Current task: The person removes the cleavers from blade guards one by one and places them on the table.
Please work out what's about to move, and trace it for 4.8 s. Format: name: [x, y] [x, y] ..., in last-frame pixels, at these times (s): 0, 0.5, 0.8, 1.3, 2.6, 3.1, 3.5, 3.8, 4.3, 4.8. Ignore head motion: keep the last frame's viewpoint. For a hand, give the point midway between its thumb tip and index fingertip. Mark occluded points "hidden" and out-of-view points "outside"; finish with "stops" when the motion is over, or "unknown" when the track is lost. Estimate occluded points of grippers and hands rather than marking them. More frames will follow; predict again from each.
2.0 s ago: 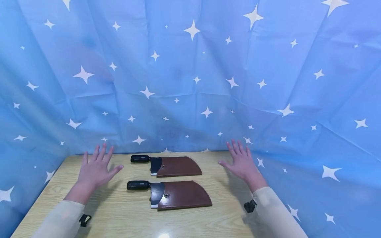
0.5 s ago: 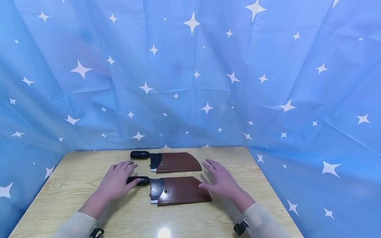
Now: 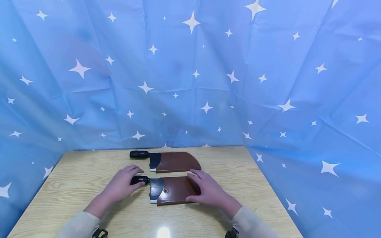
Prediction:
right hand: [191, 186] [179, 191] [178, 191] [177, 191] [179, 187] [178, 186] [183, 185] stops

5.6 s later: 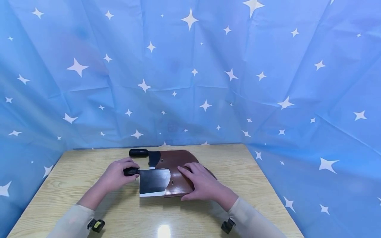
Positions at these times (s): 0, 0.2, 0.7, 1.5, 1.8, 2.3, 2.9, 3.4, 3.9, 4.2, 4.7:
black-handled cleaver: [151, 181] [150, 182] [147, 182] [143, 182] [141, 182] [139, 182] [135, 182] [131, 184] [128, 186] [128, 188] [129, 190]
brown leather blade guard: [185, 182] [185, 183] [187, 183] [191, 181] [194, 181] [197, 181] [201, 181] [205, 181] [208, 184] [207, 186] [206, 187]
left hand: [143, 172] [141, 173] [138, 174] [134, 173] [131, 173] [129, 173] [125, 174] [122, 175] [120, 177] [119, 179] [121, 180]
right hand: [184, 183] [185, 183] [188, 184] [192, 183] [194, 182] [197, 181] [201, 181] [206, 180] [209, 183] [209, 186] [208, 187]

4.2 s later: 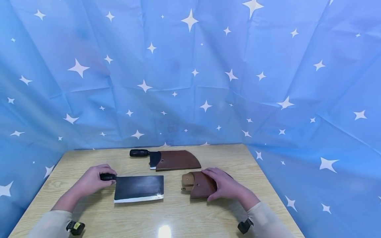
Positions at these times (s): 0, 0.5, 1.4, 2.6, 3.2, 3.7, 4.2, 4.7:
brown leather blade guard: [208, 186] [207, 186] [205, 186] [199, 187] stops
left hand: [120, 179] [121, 180] [122, 182] [133, 168] [146, 157] [152, 152] stops
right hand: [209, 186] [208, 187] [207, 188] [200, 174] [188, 165] [181, 161] [175, 160] [173, 161]

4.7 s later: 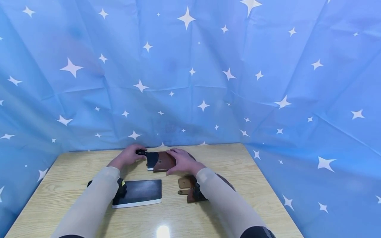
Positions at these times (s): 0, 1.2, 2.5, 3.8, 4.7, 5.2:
brown leather blade guard: [170, 161] [171, 158] [172, 157] [177, 156] [180, 156] [180, 156]
left hand: [151, 154] [149, 151] [149, 149] [146, 148] [144, 149] [143, 149]
right hand: [170, 161] [171, 159] [172, 158] [177, 157] [180, 157] [181, 157]

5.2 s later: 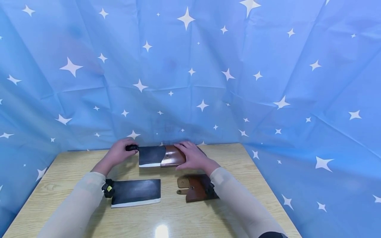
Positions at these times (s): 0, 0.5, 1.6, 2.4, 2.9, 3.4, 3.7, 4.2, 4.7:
black-handled cleaver: [149, 155] [148, 156] [143, 157] [138, 159] [133, 161] [130, 163] stops
brown leather blade guard: [179, 156] [181, 156] [185, 156] [190, 158] [194, 159] [196, 160] stops
left hand: [142, 148] [140, 149] [135, 150] [128, 152] [125, 154] [122, 156] [121, 157] stops
right hand: [180, 157] [181, 157] [186, 158] [190, 159] [195, 160] [197, 160] stops

